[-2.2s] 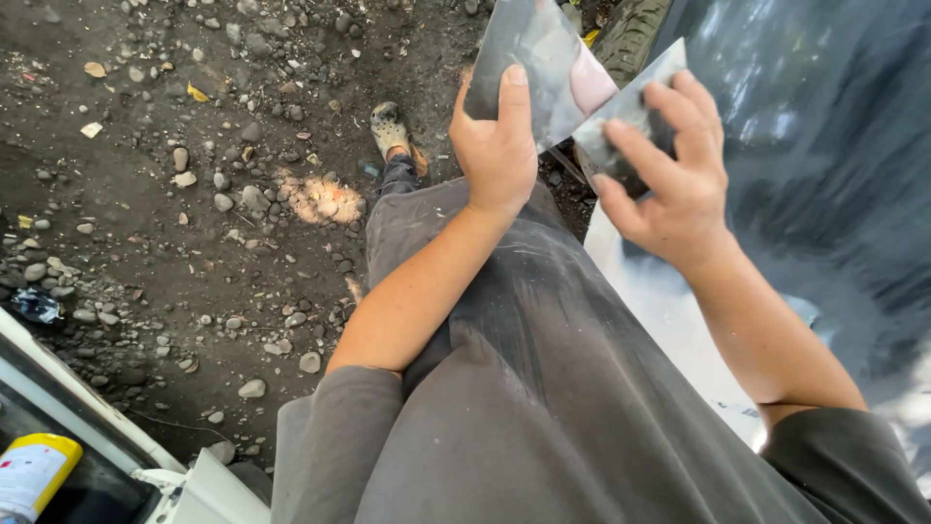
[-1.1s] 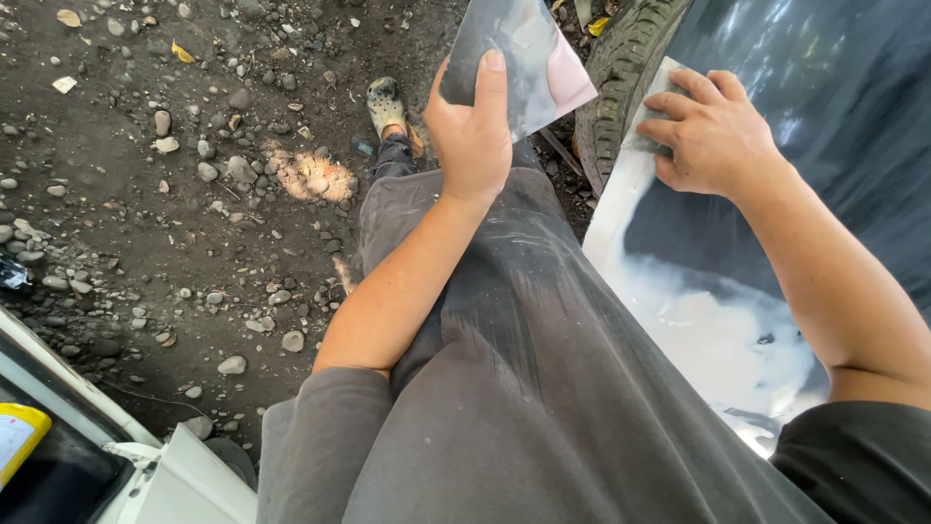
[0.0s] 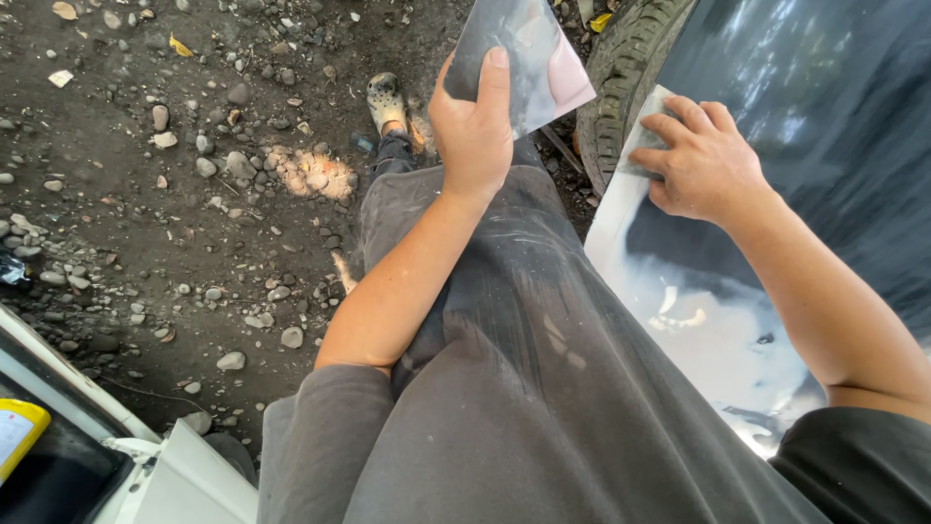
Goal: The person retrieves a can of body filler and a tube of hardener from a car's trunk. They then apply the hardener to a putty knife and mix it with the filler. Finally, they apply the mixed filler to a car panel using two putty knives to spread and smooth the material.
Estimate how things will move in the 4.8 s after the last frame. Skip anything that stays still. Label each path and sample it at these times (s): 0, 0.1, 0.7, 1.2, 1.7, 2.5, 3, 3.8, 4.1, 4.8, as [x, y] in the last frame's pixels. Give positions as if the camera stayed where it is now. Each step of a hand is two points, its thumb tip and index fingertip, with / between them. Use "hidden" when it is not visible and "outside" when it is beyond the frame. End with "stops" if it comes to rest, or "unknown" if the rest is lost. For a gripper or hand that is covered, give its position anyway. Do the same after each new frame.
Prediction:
large metal putty knife: [521, 64] [521, 64] [602, 88] [650, 128] [691, 284] [634, 360] [658, 357] [668, 352] [674, 353] [676, 346]
small metal putty knife: [659, 137] [663, 137] [712, 120] [765, 250] [677, 351] [703, 477] [712, 409] [712, 411] [712, 404] [702, 405]
left hand: [495, 56]/[505, 48] [495, 56]/[506, 48] [561, 71]/[568, 58] [621, 130]/[622, 122] [685, 281]/[685, 257] [645, 353]/[645, 335] [670, 350]/[671, 334] [678, 346]/[676, 330] [683, 346]/[681, 332] [684, 339]/[683, 324]
right hand: [658, 185]/[637, 157] [665, 187]/[643, 159] [701, 198]/[707, 136] [713, 282]/[763, 251] [628, 369]/[671, 362] [689, 485]/[704, 474] [677, 415]/[703, 412] [676, 417]/[704, 411] [673, 412]/[702, 407] [665, 416]/[689, 406]

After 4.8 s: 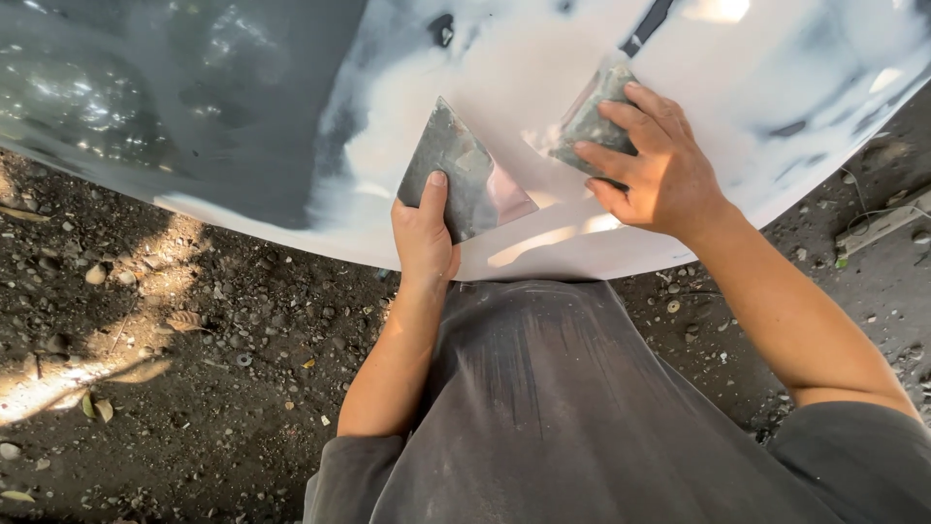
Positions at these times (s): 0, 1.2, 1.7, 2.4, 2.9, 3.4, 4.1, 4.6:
large metal putty knife: [461, 175] [466, 172] [502, 158] [442, 137] [373, 135] [361, 162] [396, 130] [368, 154]
small metal putty knife: [601, 119] [613, 93] [605, 183] [549, 190] [614, 74] outside [503, 2] outside
left hand: [438, 176]/[438, 155] [442, 172]/[445, 156] [476, 157]/[484, 134] [424, 152]/[433, 133] [344, 150]/[343, 131] [340, 180]/[334, 157] [362, 148]/[361, 123] [339, 171]/[338, 148]
right hand: [597, 186]/[583, 153] [610, 153]/[604, 109] [612, 227]/[598, 175] [549, 239]/[540, 203] [611, 132]/[600, 90] [483, 19]/outside [509, 62]/[486, 19] [486, 45]/[464, 14]

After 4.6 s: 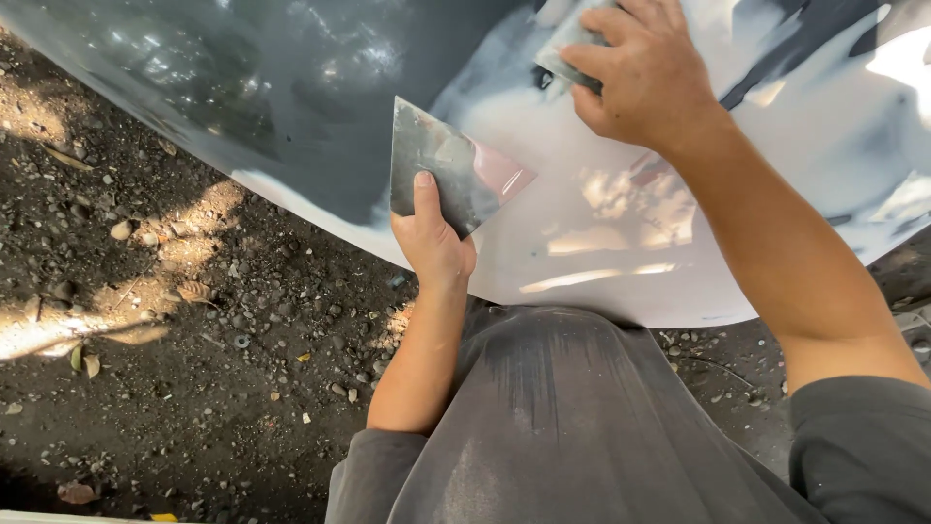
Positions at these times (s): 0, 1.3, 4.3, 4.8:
large metal putty knife: [451, 166] [635, 137] outside outside
small metal putty knife: [579, 41] [781, 192] hidden hidden
left hand: [423, 176]/[424, 156] [610, 144]/[612, 128] outside outside
right hand: [582, 91]/[571, 61] [731, 242]/[746, 204] unknown

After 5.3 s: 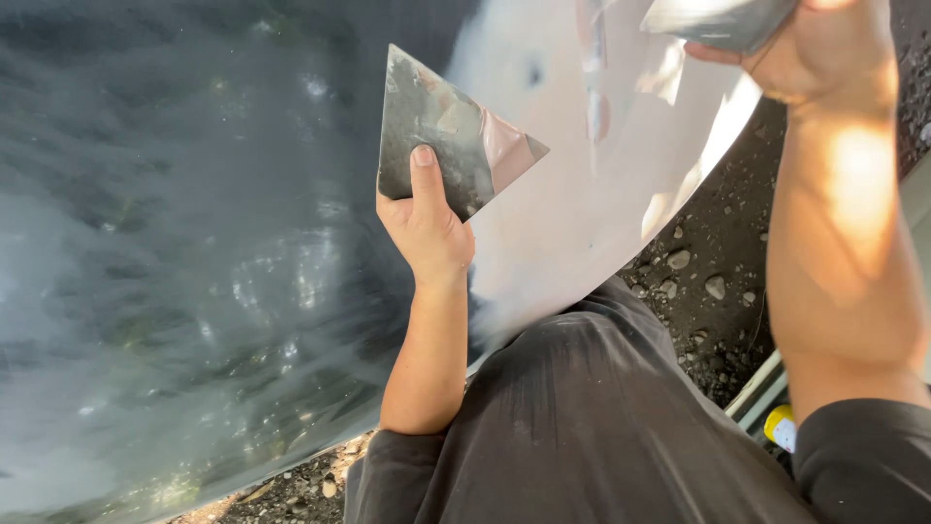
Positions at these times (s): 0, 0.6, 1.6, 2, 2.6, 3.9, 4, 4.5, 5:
large metal putty knife: [448, 134] [523, 105] [538, 127] [542, 120] stops
small metal putty knife: hidden outside outside outside outside outside outside [614, 15] [638, 18]
left hand: [419, 151]/[425, 131] [504, 112]/[505, 96] [524, 142]/[517, 125] [527, 134]/[521, 115] [532, 133]/[522, 114] [532, 133]/[522, 116] [532, 133]/[521, 115] [528, 141]/[516, 124] [531, 136]/[520, 118]

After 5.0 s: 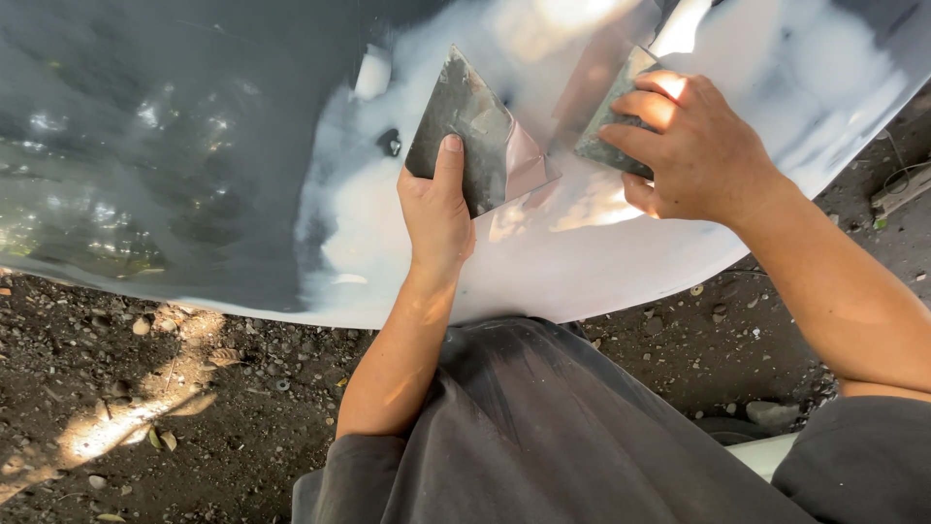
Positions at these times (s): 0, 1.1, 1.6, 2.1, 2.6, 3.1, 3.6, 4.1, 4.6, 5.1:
large metal putty knife: [476, 137] [461, 49] [471, 81] [467, 84] [477, 86] [483, 87] [481, 88] [482, 92] [481, 92] [495, 92]
small metal putty knife: [623, 116] [730, 40] outside outside [684, 13] [684, 21] [662, 16] [723, 45] outside outside
left hand: [451, 140]/[459, 117] [438, 77]/[449, 72] [446, 97]/[454, 80] [444, 103]/[452, 85] [453, 102]/[458, 81] [461, 101]/[465, 80] [457, 102]/[461, 82] [461, 107]/[462, 85] [460, 105]/[465, 88] [471, 106]/[476, 91]
right hand: [632, 176]/[609, 136] [718, 91]/[705, 60] [709, 30]/outside [717, 35]/outside [703, 60]/[684, 27] [705, 60]/[679, 25] [669, 60]/[652, 20] [737, 78]/[732, 55] [739, 8]/outside [767, 26]/outside

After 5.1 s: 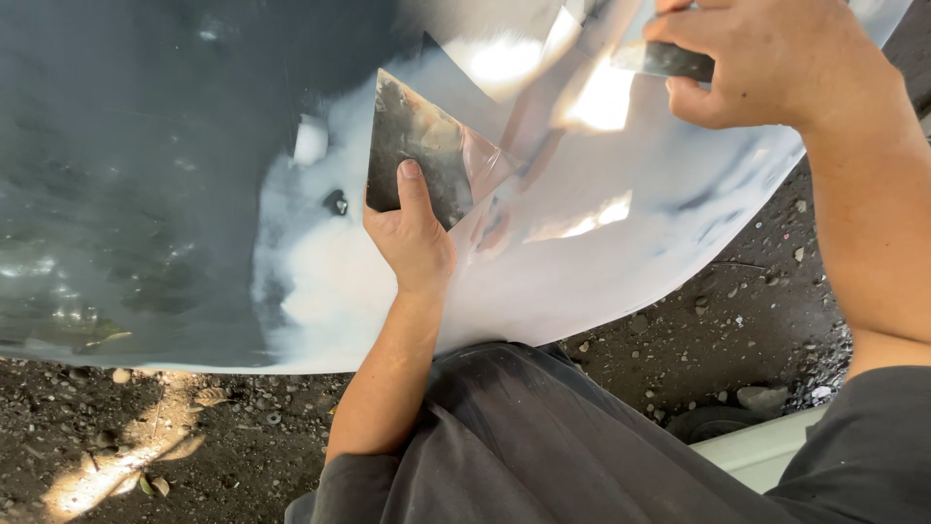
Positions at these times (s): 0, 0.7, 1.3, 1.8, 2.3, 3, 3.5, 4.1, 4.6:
large metal putty knife: [431, 150] [435, 146] [487, 86] [398, 88] [411, 106] [414, 114] [424, 113] [515, 82] [425, 74]
small metal putty knife: [662, 47] [650, 62] [661, 78] [680, 44] [676, 30] [630, 13] [682, 48] [686, 73] [655, 36]
left hand: [407, 166]/[413, 149] [415, 161]/[419, 142] [461, 108]/[459, 90] [370, 111]/[372, 90] [388, 130]/[395, 115] [388, 137]/[394, 127] [398, 133]/[406, 123] [483, 100]/[487, 81] [400, 100]/[402, 92]
right hand: [682, 71]/[659, 37] [657, 81]/[641, 59] [638, 148]/[628, 94] [691, 78]/[672, 47] [700, 44]/[674, 20] [659, 37]/[648, 14] [702, 79]/[680, 46] [664, 140]/[653, 88] [673, 63]/[649, 40]

